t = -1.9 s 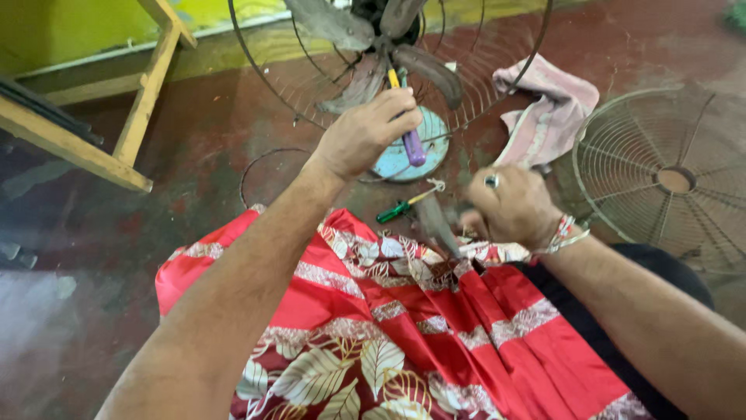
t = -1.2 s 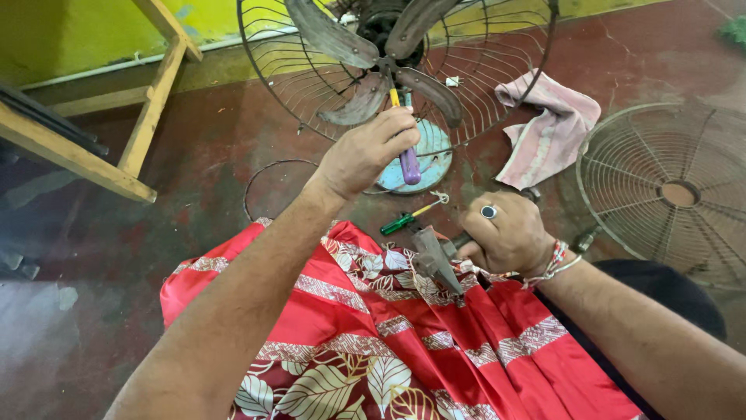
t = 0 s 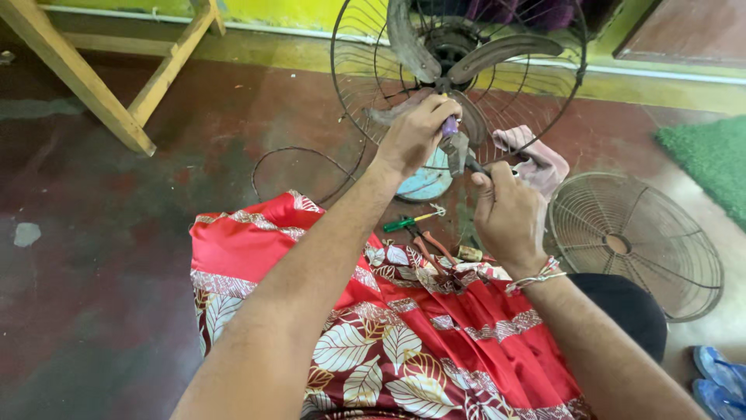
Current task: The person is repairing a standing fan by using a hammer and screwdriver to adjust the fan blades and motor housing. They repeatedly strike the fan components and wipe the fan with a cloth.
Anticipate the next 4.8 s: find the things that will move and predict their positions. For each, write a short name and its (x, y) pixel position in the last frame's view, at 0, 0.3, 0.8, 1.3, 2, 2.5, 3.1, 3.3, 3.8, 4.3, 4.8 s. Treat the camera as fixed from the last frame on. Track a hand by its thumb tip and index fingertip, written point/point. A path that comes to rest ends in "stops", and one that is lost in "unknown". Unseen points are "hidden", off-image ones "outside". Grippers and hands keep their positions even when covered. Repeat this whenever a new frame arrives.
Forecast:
purple-handled screwdriver: (449, 118) (452, 122) (449, 121) (449, 123) (449, 120) (449, 128) (448, 132) (446, 138) (439, 146) stops
hammer: (474, 166) (476, 172) (470, 189) (463, 192) (463, 169) (460, 180) (497, 92) (488, 57) (480, 72) (483, 70) (472, 80)
left hand: (451, 124)/(456, 114) (448, 127)/(458, 109) (446, 131)/(457, 111) (452, 129)/(458, 113) (452, 135)/(457, 118) (450, 138)/(458, 120) (456, 148)/(456, 126) (451, 151)/(453, 129) (446, 155)/(449, 137) (443, 158)/(447, 143) (444, 160)/(448, 144)
right hand: (478, 175)/(487, 181) (476, 182)/(483, 186) (466, 184)/(473, 184) (460, 188)/(468, 184) (465, 178)/(475, 180) (463, 185)/(474, 190) (504, 87)/(485, 90) (491, 78)/(484, 65) (483, 87)/(478, 92) (483, 84)/(486, 88) (476, 94)/(483, 102)

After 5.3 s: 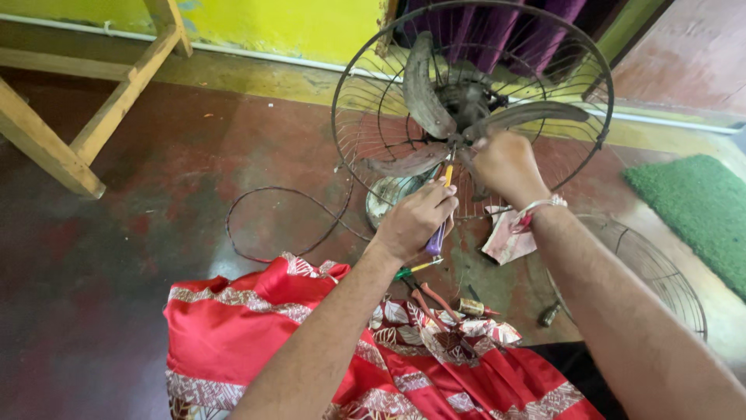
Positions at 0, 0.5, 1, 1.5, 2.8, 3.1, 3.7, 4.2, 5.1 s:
hammer: (479, 131) (479, 119) (474, 131) (474, 133) (474, 138) (472, 134) (476, 139) (476, 139) (484, 149)
right hand: (479, 138)/(478, 142) (473, 143)/(477, 148) (478, 143)/(480, 149) (479, 142)/(483, 150) (482, 141)/(485, 151) (480, 147)/(483, 155) (478, 151)/(477, 164) (480, 154)/(485, 159) (487, 156)/(477, 160)

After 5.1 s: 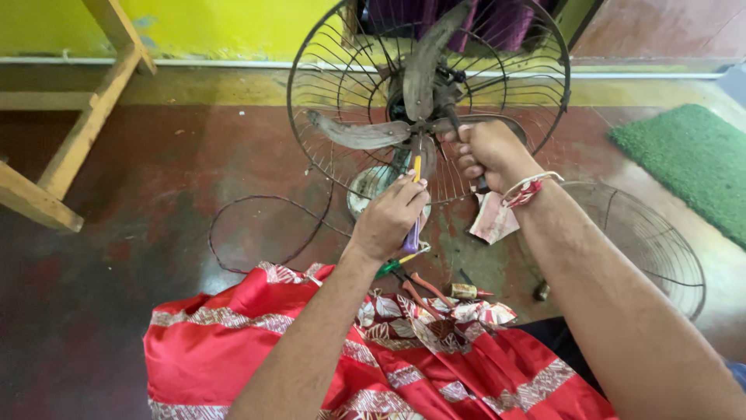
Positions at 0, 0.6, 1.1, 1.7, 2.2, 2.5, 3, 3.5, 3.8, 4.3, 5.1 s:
purple-handled screwdriver: (415, 196) (416, 196) (413, 197) (387, 169) (402, 150) (408, 154) (413, 160) (400, 152) (399, 161) (373, 180) (396, 210)
hammer: (456, 125) (457, 115) (453, 122) (465, 196) (438, 209) (438, 208) (439, 207) (458, 185) (459, 181) (456, 185) (446, 201)
left hand: (421, 210)/(426, 193) (423, 210)/(426, 194) (418, 207)/(424, 190) (395, 163)/(390, 161) (415, 146)/(405, 148) (423, 148)/(415, 174) (428, 153)/(427, 165) (411, 148)/(401, 141) (409, 159)/(400, 150) (375, 188)/(374, 183) (401, 214)/(390, 205)
right hand: (459, 131)/(450, 137) (458, 128)/(448, 137) (460, 133)/(448, 145) (471, 213)/(464, 225) (443, 225)/(445, 240) (443, 223)/(444, 237) (443, 223)/(447, 237) (459, 201)/(457, 205) (460, 197)/(460, 201) (454, 201)/(455, 204) (447, 218)/(449, 221)

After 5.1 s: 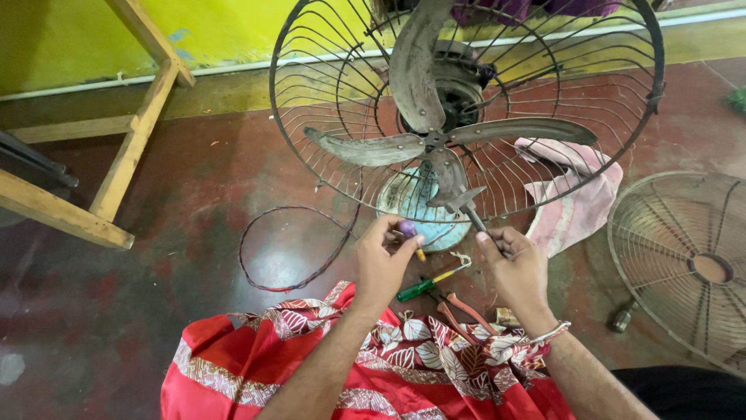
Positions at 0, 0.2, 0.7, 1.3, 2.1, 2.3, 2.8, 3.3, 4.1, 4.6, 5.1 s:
purple-handled screwdriver: (411, 237) (417, 234) (410, 233) (411, 263) (408, 286) (410, 285) (395, 288) stops
hammer: (477, 220) (480, 219) (482, 220) (478, 269) (487, 269) (475, 270) (476, 277) (477, 284) stops
left hand: (420, 238)/(408, 227) (414, 234)/(401, 221) (404, 224)/(391, 206) (391, 256)/(385, 253) (394, 296)/(393, 288) (400, 284)/(397, 272) (386, 207)/(381, 191) (413, 128)/(400, 149) (412, 127)/(404, 150) (414, 129)/(411, 145) (422, 149)/(417, 148)
right hand: (481, 237)/(484, 238) (485, 235)/(486, 237) (485, 235)/(487, 236) (478, 277)/(491, 274) (485, 278)/(492, 278) (477, 281)/(481, 277) (450, 218)/(456, 205) (459, 152)/(450, 156) (455, 133)/(450, 148) (457, 135)/(449, 144) (439, 157)/(441, 153)

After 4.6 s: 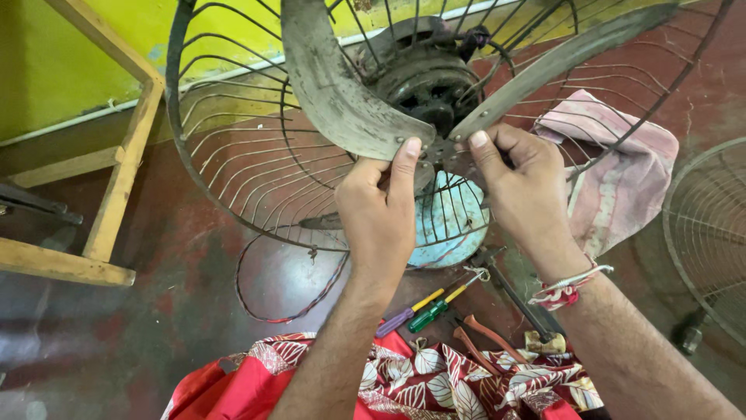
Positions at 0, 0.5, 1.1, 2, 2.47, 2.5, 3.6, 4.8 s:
standing fan with metal blades: (437, 134) (440, 135) (438, 135) (442, 125) (426, 95) (424, 93) (399, 53) (438, 135)
left hand: (412, 142)/(412, 159) (426, 166)/(421, 164) (426, 167)/(423, 165) (410, 147)/(403, 199) (397, 100)/(405, 119) (395, 98)/(403, 117) (366, 47)/(379, 74) (415, 147)/(404, 185)
right hand: (474, 138)/(466, 150) (453, 168)/(456, 163) (457, 166)/(460, 157) (470, 136)/(477, 136) (458, 105)/(460, 111) (457, 103)/(461, 107) (427, 55)/(444, 63) (466, 153)/(468, 157)

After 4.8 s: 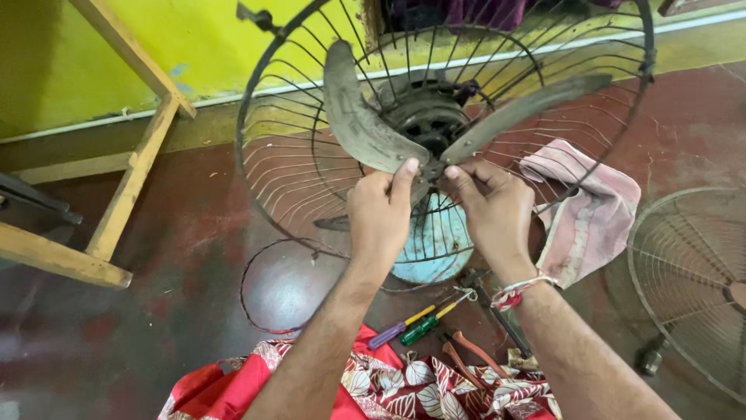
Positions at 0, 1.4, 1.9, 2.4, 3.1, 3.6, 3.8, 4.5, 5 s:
standing fan with metal blades: (431, 154) (410, 155) (410, 157) (410, 160) (407, 160) (416, 162) (413, 165) (423, 166) (420, 162)
left hand: (413, 162)/(402, 194) (411, 185)/(387, 152) (402, 192)/(383, 162) (401, 193)/(386, 164) (398, 194)/(380, 162) (398, 192)/(360, 143) (398, 188)/(355, 162) (383, 185)/(383, 172) (380, 173)/(391, 180)
right hand: (454, 170)/(455, 173) (431, 228)/(431, 198) (408, 246)/(416, 209) (391, 257)/(408, 196) (390, 254)/(410, 195) (388, 254)/(407, 195) (388, 255)/(405, 192) (420, 233)/(436, 187) (416, 250)/(434, 182)

